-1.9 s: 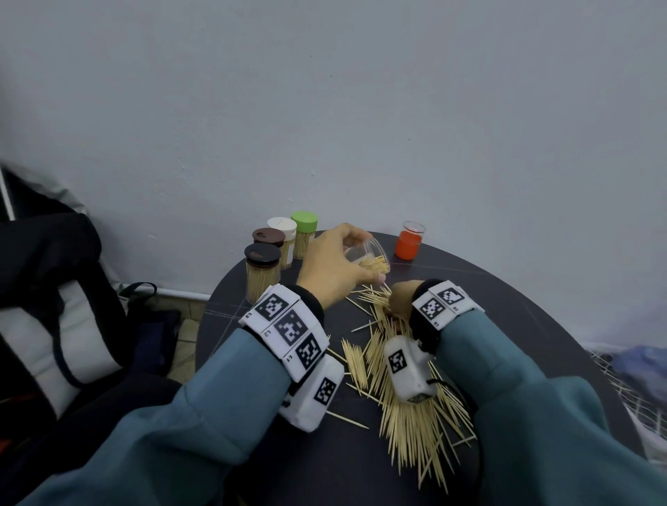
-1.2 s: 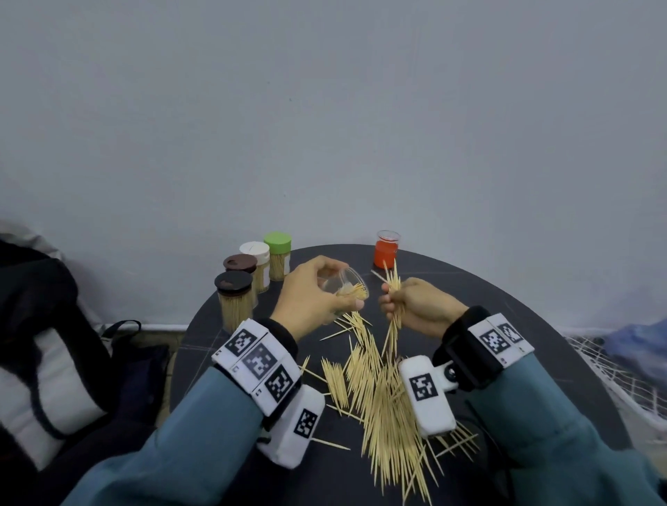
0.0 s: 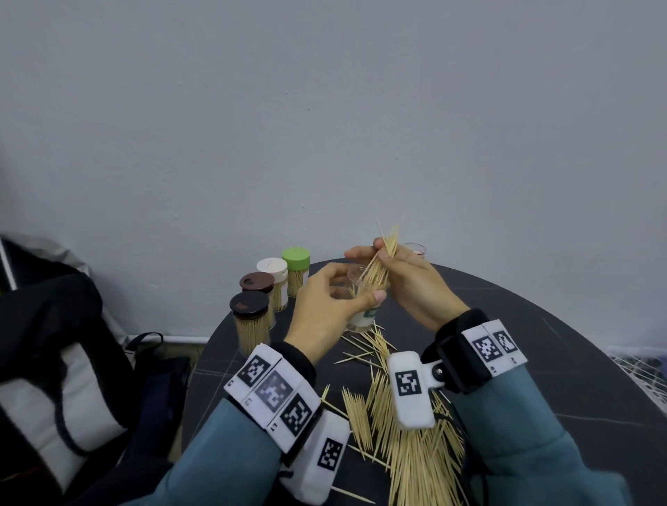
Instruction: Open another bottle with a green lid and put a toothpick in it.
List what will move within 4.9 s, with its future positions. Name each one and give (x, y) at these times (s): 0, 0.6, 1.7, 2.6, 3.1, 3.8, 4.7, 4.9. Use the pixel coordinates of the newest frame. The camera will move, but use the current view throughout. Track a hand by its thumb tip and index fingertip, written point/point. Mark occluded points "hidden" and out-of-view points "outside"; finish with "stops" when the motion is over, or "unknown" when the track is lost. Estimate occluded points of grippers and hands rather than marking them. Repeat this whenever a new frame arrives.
clear plastic toothpick bottle: (364, 298) (368, 310) (357, 310) (345, 294) (348, 297) (345, 294) (351, 298) (349, 299)
bunch of toothpicks: (380, 263) (377, 287) (362, 289) hidden hidden hidden hidden hidden
left hand: (382, 289)/(362, 265) (390, 305)/(372, 275) (376, 300)/(354, 273) (367, 317)/(353, 274) (370, 318)/(356, 277) (370, 315)/(354, 275) stops
right hand: (375, 250)/(369, 250) (373, 263)/(364, 276) (375, 264)/(373, 269) (363, 294)/(361, 287) (361, 298)/(371, 284) (360, 291)/(363, 280) outside/(387, 423) outside/(387, 432)

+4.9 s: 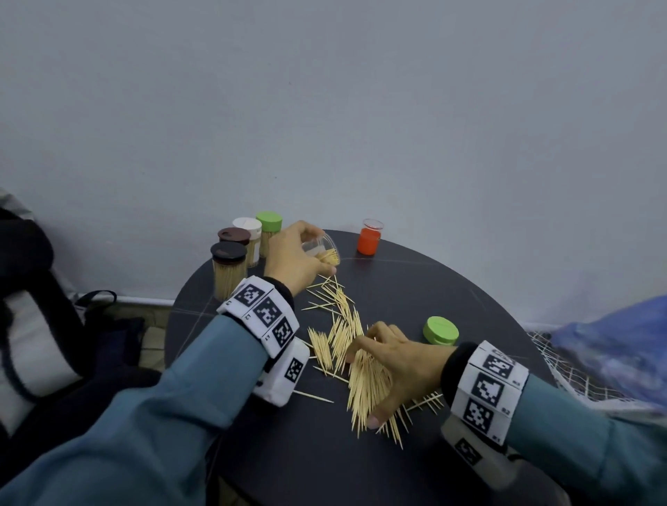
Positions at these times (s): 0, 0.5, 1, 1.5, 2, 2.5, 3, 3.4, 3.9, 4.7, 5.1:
clear plastic toothpick bottle: (321, 251) (320, 251) (316, 250) (261, 236) (275, 239) (319, 251) (323, 253) (325, 254) (326, 255) (335, 280) (332, 294)
pile of loose toothpicks: (361, 367) (362, 359) (361, 348) (343, 320) (367, 349) (373, 351) (368, 343) (366, 342) (363, 339) (371, 334) (371, 334)
bunch of toothpicks: hidden hidden hidden hidden hidden hidden hidden hidden hidden (393, 315) (394, 266)
left hand: (340, 265)/(324, 230) (338, 264)/(322, 230) (332, 265)/(317, 232) (277, 252)/(261, 217) (292, 257)/(276, 220) (336, 270)/(321, 233) (339, 271)/(325, 234) (340, 272)/(326, 233) (341, 271)/(328, 234) (354, 291)/(338, 258) (353, 310)/(341, 277)
right hand: (366, 420)/(344, 359) (390, 438)/(342, 401) (368, 378)/(353, 369) (286, 401)/(258, 346) (338, 354)/(335, 349) (398, 416)/(417, 366) (392, 359)/(401, 354) (355, 342)/(390, 337) (368, 343)/(387, 334) (387, 304)/(383, 311) (393, 253)/(383, 257)

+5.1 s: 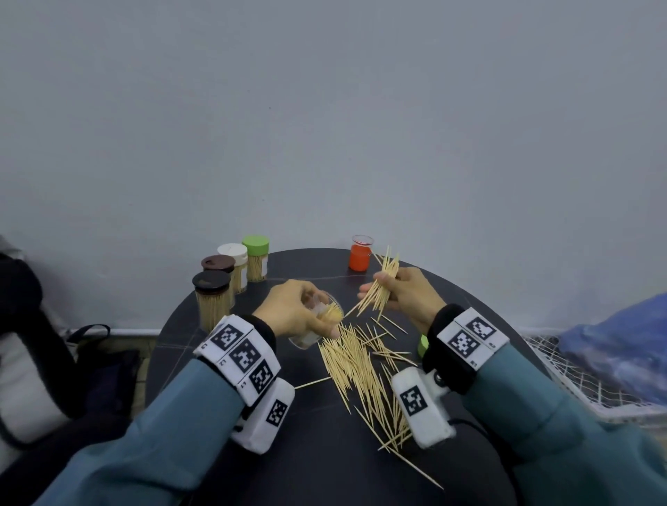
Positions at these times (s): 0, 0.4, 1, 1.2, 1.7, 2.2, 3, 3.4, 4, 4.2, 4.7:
clear plastic toothpick bottle: (319, 317) (323, 314) (320, 304) (323, 304) (325, 306) (327, 307) (327, 306) (327, 305) (321, 300) stops
bunch of toothpicks: (380, 284) (348, 266) (326, 296) (332, 294) (330, 297) hidden hidden hidden hidden hidden hidden
left hand: (341, 333)/(328, 298) (347, 327)/(326, 295) (340, 314)/(321, 287) (344, 317)/(324, 288) (348, 320)/(327, 288) (351, 319)/(327, 287) (349, 321)/(326, 289) (349, 321)/(326, 288) (344, 318)/(320, 284) (344, 318)/(321, 284) (337, 324)/(316, 287)
right hand: (379, 271)/(370, 275) (348, 253)/(339, 259) (334, 257)/(320, 266) (341, 262)/(321, 267) (344, 279)/(334, 291) (382, 389)/(408, 348) (391, 379)/(380, 354) (344, 364)/(392, 377) (355, 348)/(365, 340) (362, 347)/(368, 339) (373, 338)/(374, 345)

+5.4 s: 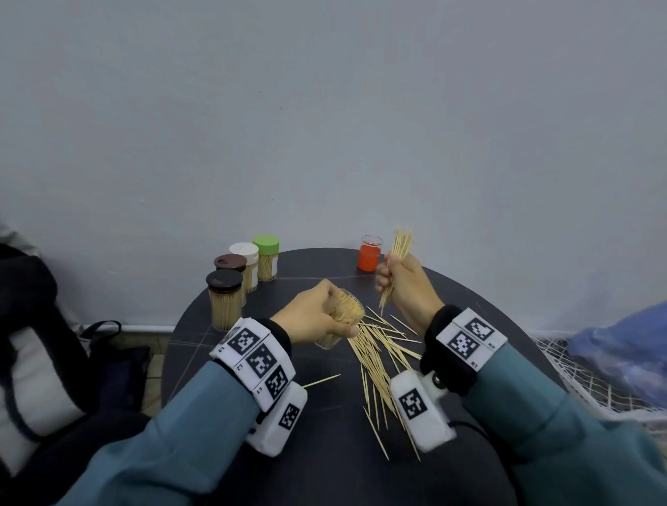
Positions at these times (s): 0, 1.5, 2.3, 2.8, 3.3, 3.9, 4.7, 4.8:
clear plastic toothpick bottle: (342, 314) (340, 310) (341, 321) (340, 320) (340, 318) (329, 282) (335, 288) (333, 287)
bunch of toothpicks: (396, 263) (355, 281) (353, 299) (346, 293) (340, 295) hidden hidden hidden
left hand: (359, 332)/(342, 300) (363, 315)/(346, 284) (364, 323)/(347, 300) (364, 320)/(348, 293) (361, 315)/(347, 284) (348, 306)/(333, 268) (350, 315)/(341, 271) (347, 313)/(337, 270)
right hand: (390, 251)/(383, 257) (353, 270)/(333, 274) (364, 262)/(342, 260) (350, 270)/(329, 264) (340, 276)/(319, 269) (346, 283)/(347, 275) (345, 280)/(345, 278) (343, 280)/(340, 276)

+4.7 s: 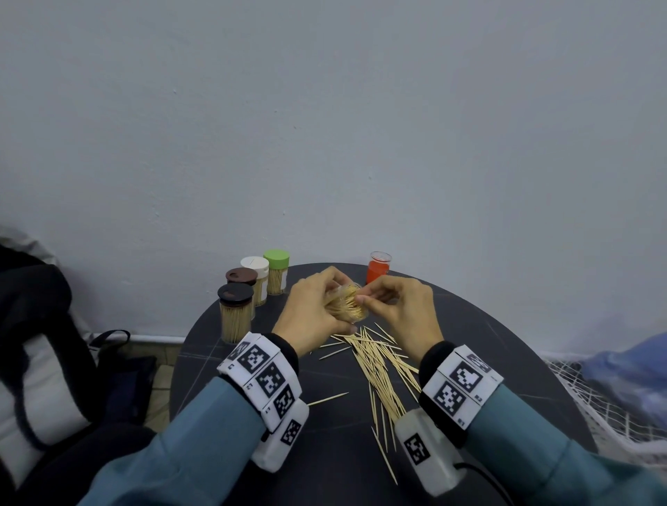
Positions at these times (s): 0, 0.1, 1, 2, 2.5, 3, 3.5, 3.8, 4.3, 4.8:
clear plastic toothpick bottle: (345, 305) (342, 304) (331, 296) (328, 298) (329, 302) (339, 318) (342, 326) stops
bunch of toothpicks: hidden hidden hidden hidden (385, 344) (398, 306) (363, 281) (357, 295) (356, 304) (352, 303)
left hand: (359, 332)/(351, 287) (357, 330)/(347, 287) (346, 318)/(332, 279) (342, 319)/(328, 279) (344, 325)/(330, 286) (353, 340)/(344, 302) (363, 334)/(351, 300) (363, 332)/(351, 297) (366, 335)/(355, 300) (362, 330)/(347, 296)
right hand: (355, 297)/(355, 295) (353, 297)/(350, 293) (350, 364)/(385, 337) (363, 349)/(372, 332) (378, 346)/(380, 355) (395, 293)/(385, 298) (364, 271)/(350, 274) (359, 275)/(344, 277) (364, 271)/(352, 283) (363, 275)/(346, 260)

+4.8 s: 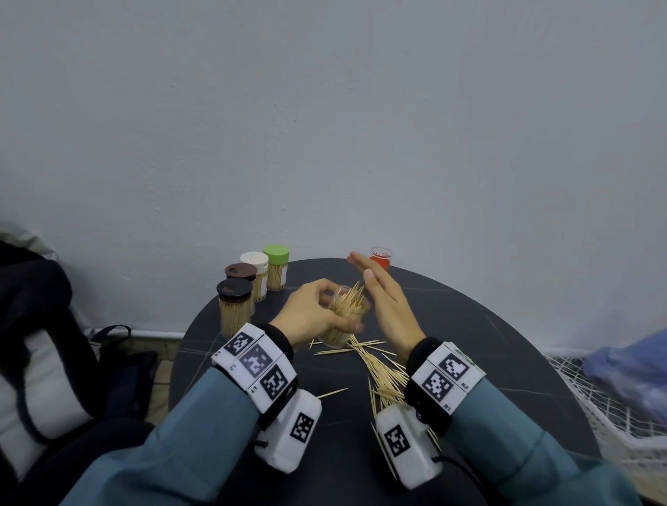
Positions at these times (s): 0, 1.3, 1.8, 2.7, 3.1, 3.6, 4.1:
clear plastic toothpick bottle: (344, 318) (341, 305) (340, 306) (346, 322) (344, 322) (349, 334) (346, 335)
bunch of toothpicks: hidden hidden hidden (388, 271) (355, 299) (358, 313) hidden
left hand: (362, 325)/(347, 292) (357, 323)/(338, 288) (357, 321)/(339, 288) (364, 337)/(349, 303) (365, 331)/(349, 300) (369, 345)/(358, 311) (366, 347)/(358, 313)
right hand: (363, 270)/(346, 255) (374, 373)/(383, 351) (379, 362)/(395, 357) (382, 257)/(385, 252) (352, 284)/(353, 278) (363, 282)/(349, 271) (361, 294)/(356, 283)

